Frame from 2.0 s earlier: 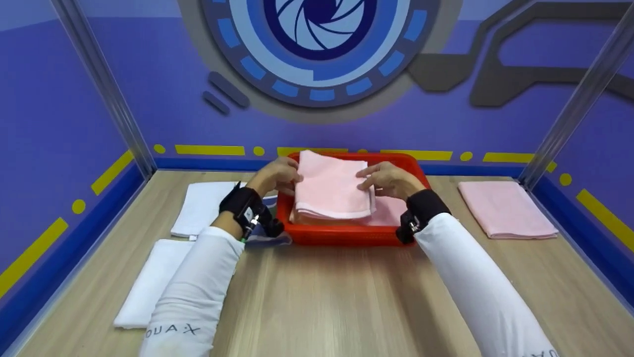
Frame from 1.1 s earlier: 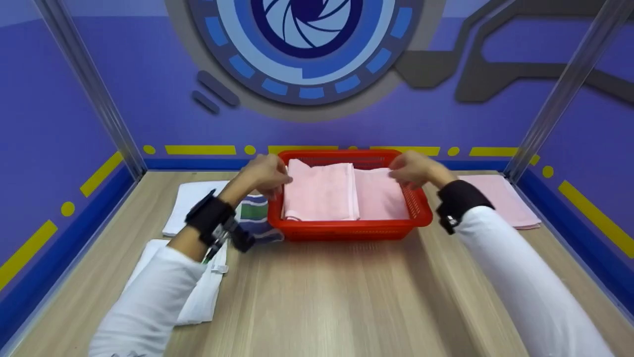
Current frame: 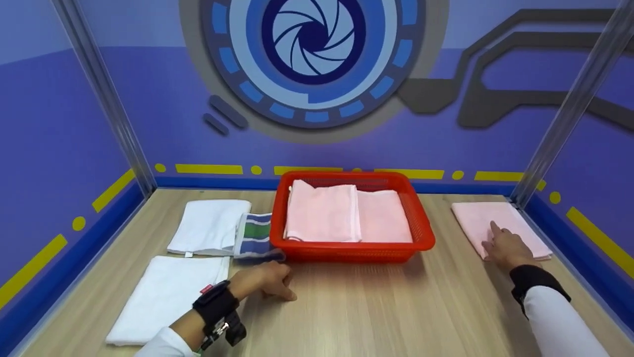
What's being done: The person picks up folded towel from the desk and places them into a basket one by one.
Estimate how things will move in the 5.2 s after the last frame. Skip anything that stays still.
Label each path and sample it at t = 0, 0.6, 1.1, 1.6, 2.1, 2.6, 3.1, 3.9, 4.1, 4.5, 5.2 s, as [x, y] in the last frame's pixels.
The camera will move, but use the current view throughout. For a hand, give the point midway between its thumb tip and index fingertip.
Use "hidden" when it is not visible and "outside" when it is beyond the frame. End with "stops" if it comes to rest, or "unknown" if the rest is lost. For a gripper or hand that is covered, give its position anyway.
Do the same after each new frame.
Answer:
folded pink towel: [498, 228] [518, 281] [547, 333] [499, 323] [439, 323] [360, 322] [356, 326] [348, 332] [348, 340] [366, 314] [371, 199]
left hand: [293, 299] [293, 298] [294, 298] [295, 299] [296, 297] [295, 297] [301, 302] [329, 303] [328, 303] [335, 267] [346, 189]
right hand: [490, 239] [513, 280] [537, 312] [488, 305] [422, 303] [357, 308] unknown

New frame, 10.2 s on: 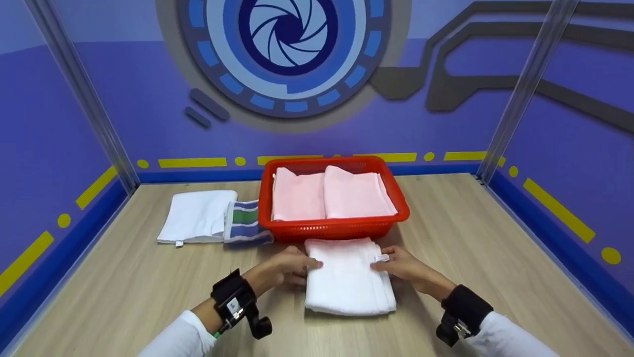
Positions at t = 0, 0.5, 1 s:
large folded white towel: [348, 276] [344, 240] hidden
left hand: [321, 271] [315, 225] unknown
right hand: [378, 266] [377, 230] unknown

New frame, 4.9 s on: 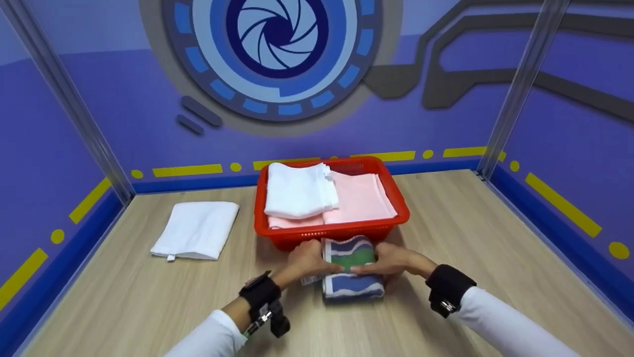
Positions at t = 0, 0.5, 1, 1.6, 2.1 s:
blue green striped towel: [352, 268] [356, 263] [361, 242] [355, 176] [351, 161]
left hand: [338, 266] [341, 261] [342, 232] [338, 177] [334, 163]
right hand: [364, 267] [371, 260] [375, 239] [381, 175] [376, 159]

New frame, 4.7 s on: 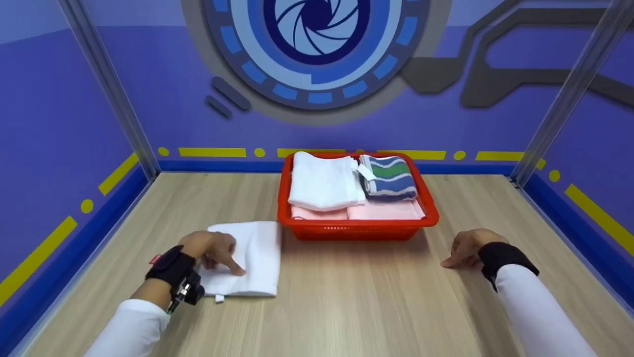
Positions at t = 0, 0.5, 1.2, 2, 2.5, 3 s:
small folded white towel: [241, 259] [285, 278] [371, 279] [372, 281] [369, 280] [360, 284]
left hand: [240, 268] [285, 289] [366, 289] [340, 266] [340, 265] [337, 269]
right hand: [450, 261] [450, 261] [453, 269] [404, 283] [402, 284] [380, 281]

